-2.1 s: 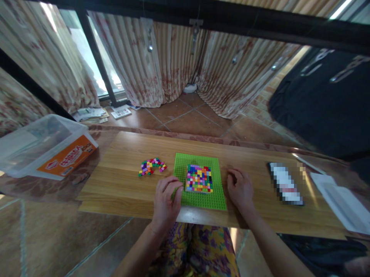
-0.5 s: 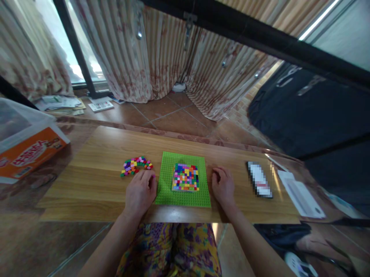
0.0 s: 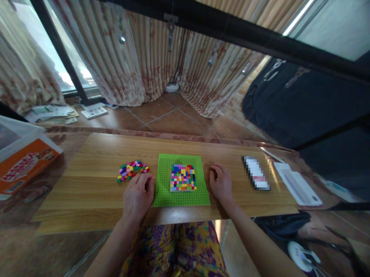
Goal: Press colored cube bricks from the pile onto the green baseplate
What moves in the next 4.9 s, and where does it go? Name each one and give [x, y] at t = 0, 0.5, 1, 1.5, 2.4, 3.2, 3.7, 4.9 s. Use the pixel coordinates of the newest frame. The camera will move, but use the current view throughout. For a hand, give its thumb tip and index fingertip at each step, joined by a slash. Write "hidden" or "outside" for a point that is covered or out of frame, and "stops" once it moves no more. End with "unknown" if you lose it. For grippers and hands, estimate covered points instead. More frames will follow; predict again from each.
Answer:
left hand: [151, 179]/[152, 179] [151, 178]/[152, 177] [150, 180]/[154, 180] [147, 193]/[152, 193] [146, 198]/[150, 197] [184, 196]/[189, 194] [183, 190]/[187, 189] [184, 190]/[187, 192]
right hand: [212, 172]/[210, 169] [211, 172]/[209, 168] [211, 172]/[208, 168] [211, 172]/[208, 169] [211, 172]/[208, 170] [222, 165]/[220, 163] stops

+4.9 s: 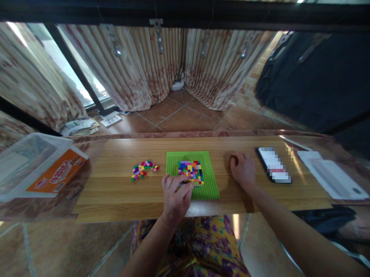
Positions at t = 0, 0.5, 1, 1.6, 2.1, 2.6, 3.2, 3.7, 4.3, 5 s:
left hand: [191, 185]/[194, 187] [191, 187]/[188, 171] [192, 178]/[188, 164] [192, 179]/[187, 165] [153, 173]/[156, 169] [153, 176]/[155, 177] [161, 184]/[163, 182] [172, 188]/[175, 189] [192, 184]/[192, 181] [189, 186]/[192, 185]

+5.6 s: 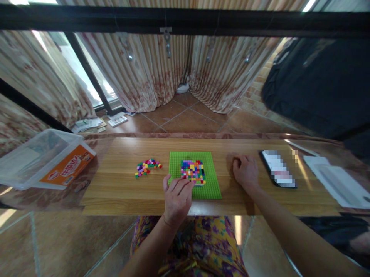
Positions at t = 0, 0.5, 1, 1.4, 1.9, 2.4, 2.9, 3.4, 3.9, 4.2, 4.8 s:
small magenta cube brick: hidden hidden hidden hidden hidden [183, 184] [187, 183] stops
left hand: [191, 186]/[196, 185] [191, 185]/[196, 186] [161, 183]/[162, 179] [160, 169]/[162, 165] [156, 172]/[159, 171] [181, 189]/[183, 187] [185, 185]/[188, 185] [187, 185]/[191, 184] [188, 183]/[191, 182] stops

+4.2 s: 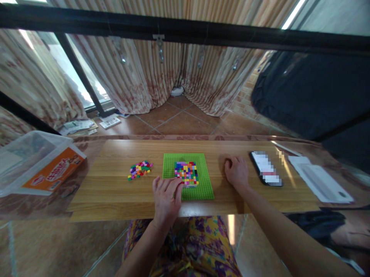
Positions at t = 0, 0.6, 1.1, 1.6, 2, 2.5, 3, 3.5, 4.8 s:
left hand: [181, 184]/[184, 183] [180, 185]/[182, 183] [181, 186]/[185, 184] [182, 185]/[185, 184] [183, 184]/[184, 183] [179, 182]/[180, 181] [181, 181]/[181, 182] [182, 182]/[184, 184] [176, 190]/[178, 189]

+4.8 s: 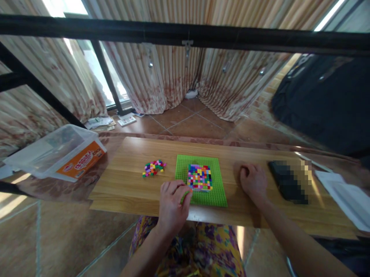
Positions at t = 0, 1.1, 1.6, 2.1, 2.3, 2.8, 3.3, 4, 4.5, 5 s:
left hand: [190, 192]/[191, 191] [191, 187]/[192, 187] [193, 185]/[194, 186] [192, 185]/[194, 188] [192, 185]/[194, 188] [192, 185]/[194, 189] [167, 180]/[170, 177] [162, 173]/[164, 171] [162, 174]/[163, 175] [180, 187]/[183, 186]

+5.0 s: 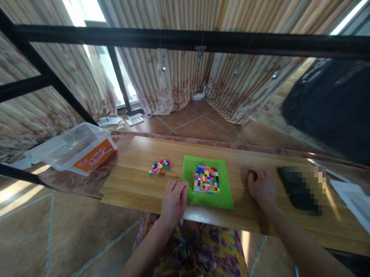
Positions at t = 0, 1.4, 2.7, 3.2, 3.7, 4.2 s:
small red cube brick: hidden hidden hidden [163, 174] [179, 179] [196, 182]
left hand: [186, 187]/[189, 186] [196, 184]/[199, 177] [197, 183]/[198, 177] [161, 176]/[163, 171] [178, 182]/[181, 182] [194, 185]/[197, 184]

